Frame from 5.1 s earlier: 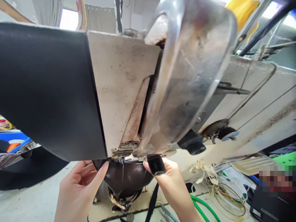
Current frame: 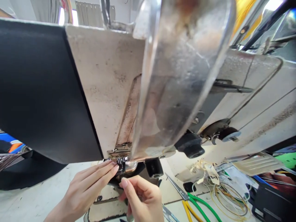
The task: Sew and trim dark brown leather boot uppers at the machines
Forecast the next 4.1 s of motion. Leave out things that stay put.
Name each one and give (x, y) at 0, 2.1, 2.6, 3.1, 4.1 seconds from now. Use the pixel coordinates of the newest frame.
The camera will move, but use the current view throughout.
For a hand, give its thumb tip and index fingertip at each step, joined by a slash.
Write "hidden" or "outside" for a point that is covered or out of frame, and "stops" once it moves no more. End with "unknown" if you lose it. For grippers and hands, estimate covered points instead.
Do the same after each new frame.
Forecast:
dark brown leather boot upper: (117, 174) (116, 178) (116, 177) (119, 184) (118, 184)
left hand: (102, 179)/(116, 171) (109, 153)/(108, 158) unknown

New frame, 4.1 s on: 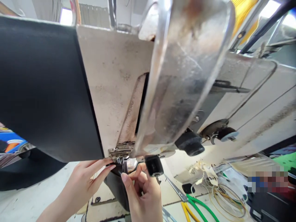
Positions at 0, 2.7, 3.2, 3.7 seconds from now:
dark brown leather boot upper: (117, 183) (124, 179) (122, 180) (133, 188)
right hand: (127, 171)/(131, 174) (144, 167)/(130, 167) (130, 164)/(124, 168) (135, 164)/(128, 164)

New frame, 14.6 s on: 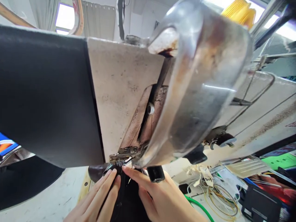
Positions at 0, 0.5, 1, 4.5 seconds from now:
dark brown leather boot upper: (126, 196) (127, 198) (134, 197) (130, 195)
right hand: (147, 184)/(123, 168) (144, 174)/(127, 171) (148, 169)/(139, 170) (189, 180)/(178, 175)

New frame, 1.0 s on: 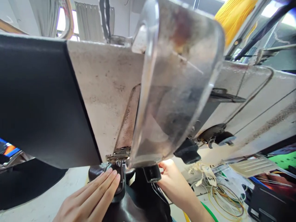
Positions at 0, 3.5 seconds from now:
right hand: (148, 169)/(140, 170) (189, 180)/(179, 174)

